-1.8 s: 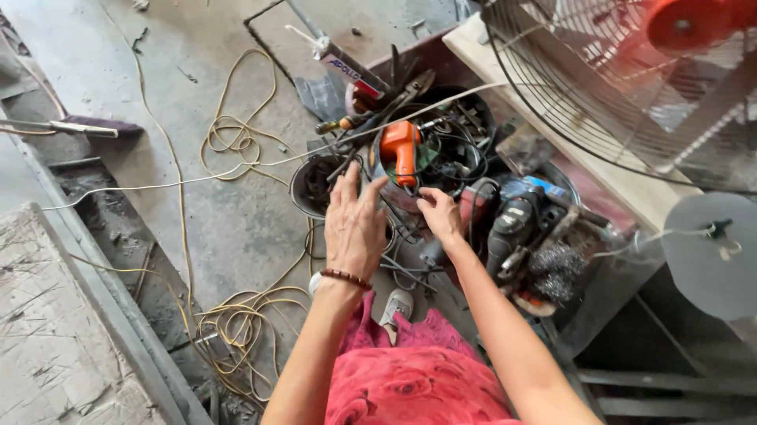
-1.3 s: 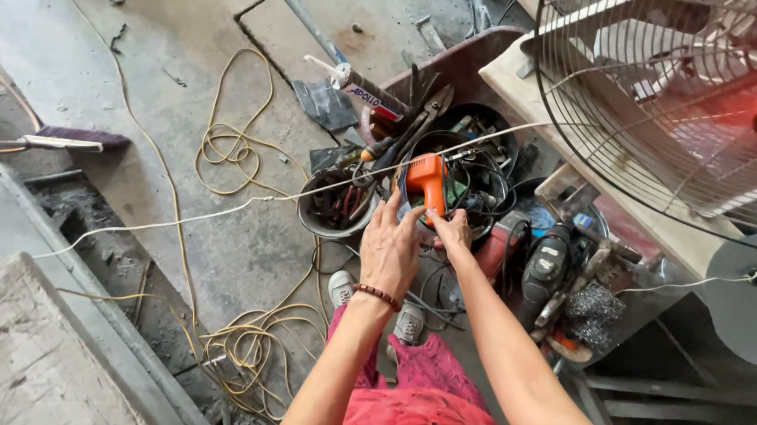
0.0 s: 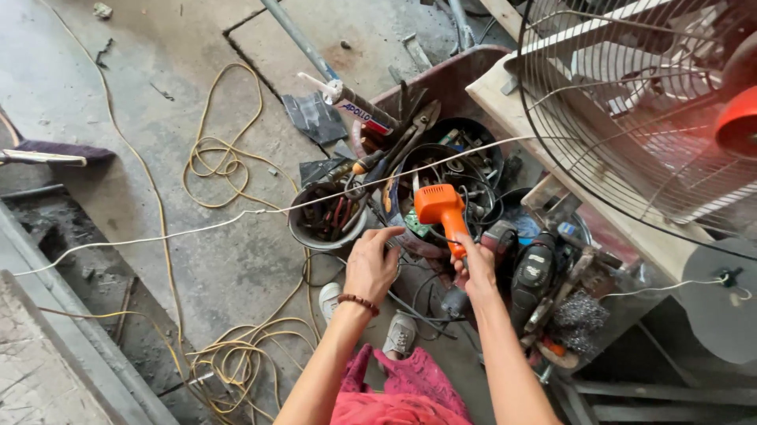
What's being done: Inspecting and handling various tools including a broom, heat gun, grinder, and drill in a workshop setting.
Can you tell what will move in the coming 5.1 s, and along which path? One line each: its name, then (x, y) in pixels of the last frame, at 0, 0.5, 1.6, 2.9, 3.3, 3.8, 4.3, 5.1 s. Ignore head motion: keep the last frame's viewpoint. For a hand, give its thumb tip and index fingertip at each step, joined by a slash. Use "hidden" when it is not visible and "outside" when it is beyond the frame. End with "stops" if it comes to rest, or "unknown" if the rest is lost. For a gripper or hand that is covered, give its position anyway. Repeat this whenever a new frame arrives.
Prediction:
orange soldering gun with black cord: (444, 210) (464, 295) outside outside outside outside outside hidden
left hand: (397, 249)/(401, 230) (453, 278)/(439, 284) (429, 324)/(402, 305) (309, 342)/(287, 348) outside outside outside outside
right hand: (459, 235)/(457, 250) (465, 304)/(462, 308) (476, 314)/(460, 307) (420, 356)/(418, 348) (397, 359)/(404, 339) (308, 317)/(305, 321) outside outside

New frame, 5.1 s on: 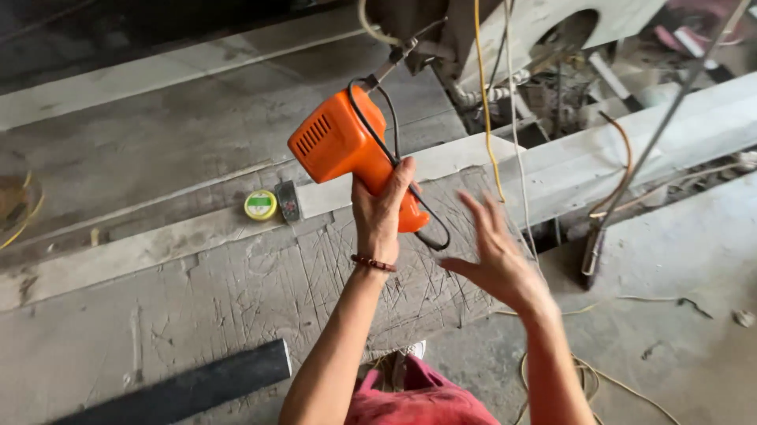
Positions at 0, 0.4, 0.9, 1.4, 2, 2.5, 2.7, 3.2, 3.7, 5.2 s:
orange soldering gun with black cord: (347, 144) (324, 156) (345, 212) (297, 264) (283, 186) (259, 192) (286, 199) (343, 209) (361, 258) (251, 198)
left hand: (409, 165)/(394, 161) (384, 164)/(362, 165) (380, 251)/(351, 229) (290, 313)/(319, 295) (322, 228)/(320, 211) (318, 222)/(306, 212) (321, 235)/(302, 227) (358, 251)/(333, 237) (356, 289)/(360, 294) (306, 222)/(272, 211)
right hand: (440, 260)/(465, 194) (417, 282)/(418, 291) (399, 263)/(409, 250) (399, 192)/(404, 184) (349, 267)/(339, 281) (336, 328)/(352, 321) (352, 323)/(368, 326) (420, 315)/(414, 317) (487, 235)/(495, 229) (390, 322)/(381, 307)

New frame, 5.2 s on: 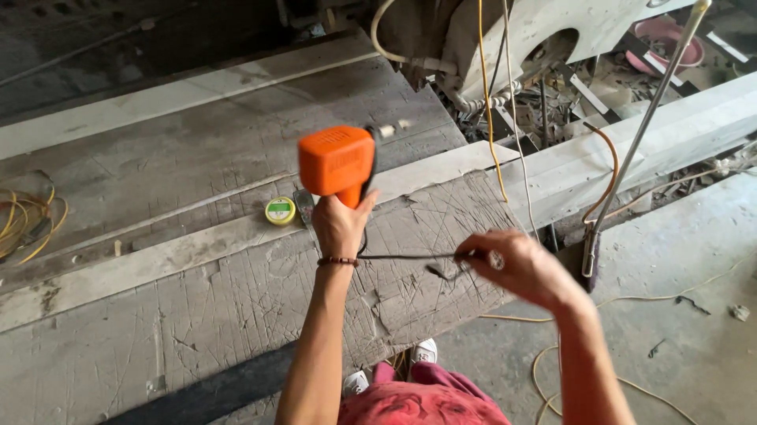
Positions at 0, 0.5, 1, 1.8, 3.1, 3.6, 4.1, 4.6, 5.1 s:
orange soldering gun with black cord: (338, 166) (400, 210) (398, 208) (393, 184) (376, 171) (377, 169) (371, 170) (375, 178) (396, 183)
left hand: (379, 191)/(348, 184) (420, 253)/(402, 232) (419, 245)/(426, 244) (438, 195)/(429, 185) (423, 184)/(416, 187) (423, 179)/(420, 183) (413, 182)/(406, 190) (410, 188)/(412, 199) (424, 190)/(426, 201)
right hand: (470, 265)/(458, 254) (511, 215)/(513, 207) (495, 197)/(486, 197) (423, 275)/(422, 270) (463, 237)/(457, 220) (456, 233)/(460, 214) (454, 239)/(451, 219) (455, 237)/(447, 223) (458, 241)/(448, 236)

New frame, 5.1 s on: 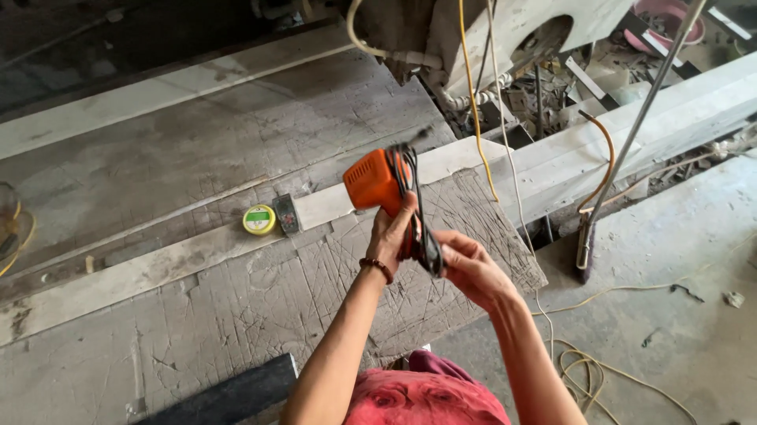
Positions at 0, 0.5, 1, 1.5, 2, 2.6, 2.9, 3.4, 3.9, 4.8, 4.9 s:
orange soldering gun with black cord: (380, 184) (402, 171) (411, 159) (417, 149) (422, 147) (425, 144) (424, 142) (422, 148) (422, 148) hidden hidden
left hand: (408, 194)/(412, 203) (429, 182)/(423, 186) (426, 167)/(428, 172) (436, 166)/(427, 171) (442, 169)/(424, 168) (445, 166)/(429, 164) (439, 172)/(426, 162) (446, 167)/(438, 142) (459, 263)/(465, 233) outside outside
right hand: (446, 246)/(435, 240) (450, 215)/(455, 202) (430, 192)/(436, 172) (434, 171)/(438, 156) (439, 165)/(441, 154) (445, 164)/(452, 152) (449, 167)/(467, 141) (450, 180)/(465, 149) (457, 296)/(482, 270) outside outside

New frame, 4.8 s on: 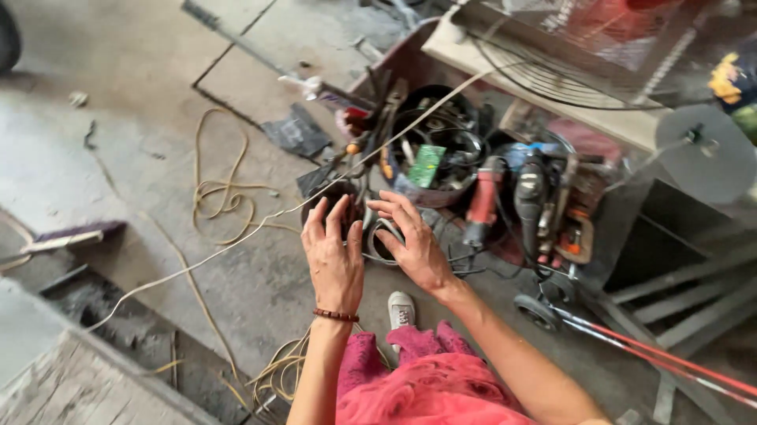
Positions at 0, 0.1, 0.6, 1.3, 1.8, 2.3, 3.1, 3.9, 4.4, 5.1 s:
red angle grinder: (484, 198) (484, 198) (484, 198) (484, 198) (484, 198) (484, 198) (440, 174) (439, 184) stops
left hand: (358, 223)/(341, 198) (383, 217)/(369, 191) (518, 171)/(518, 150) (527, 187)/(530, 169) (482, 187)/(481, 173) (428, 201)/(426, 189) (433, 200)/(423, 186) (435, 220)/(417, 183) (438, 211)/(418, 192) (431, 212)/(415, 187)
right hand: (381, 234)/(374, 204) (398, 228)/(395, 199) (526, 206)/(531, 179) (522, 227)/(533, 203) (483, 210)/(495, 182) (468, 206)/(477, 190) (435, 191)/(436, 173) (463, 193)/(469, 177) (463, 197)/(469, 180) (457, 205)/(459, 187)

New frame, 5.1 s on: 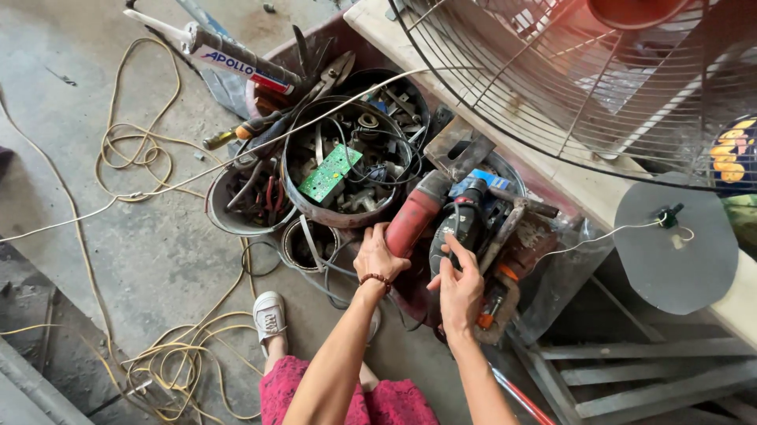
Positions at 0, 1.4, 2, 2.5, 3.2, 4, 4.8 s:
red angle grinder: (413, 218) (365, 212) (294, 236) (265, 316) outside hidden hidden
left hand: (409, 259)/(388, 224) (377, 257)/(357, 222) (340, 278)/(330, 246) (320, 282)/(292, 249) (216, 297)/(131, 309) (74, 335)/outside (188, 296)/(58, 315)
right hand: (445, 260)/(448, 235) (446, 251)/(449, 245) (401, 223)/(399, 209) (372, 248)/(392, 259) (312, 282)/(301, 268) (243, 338)/(232, 333) outside

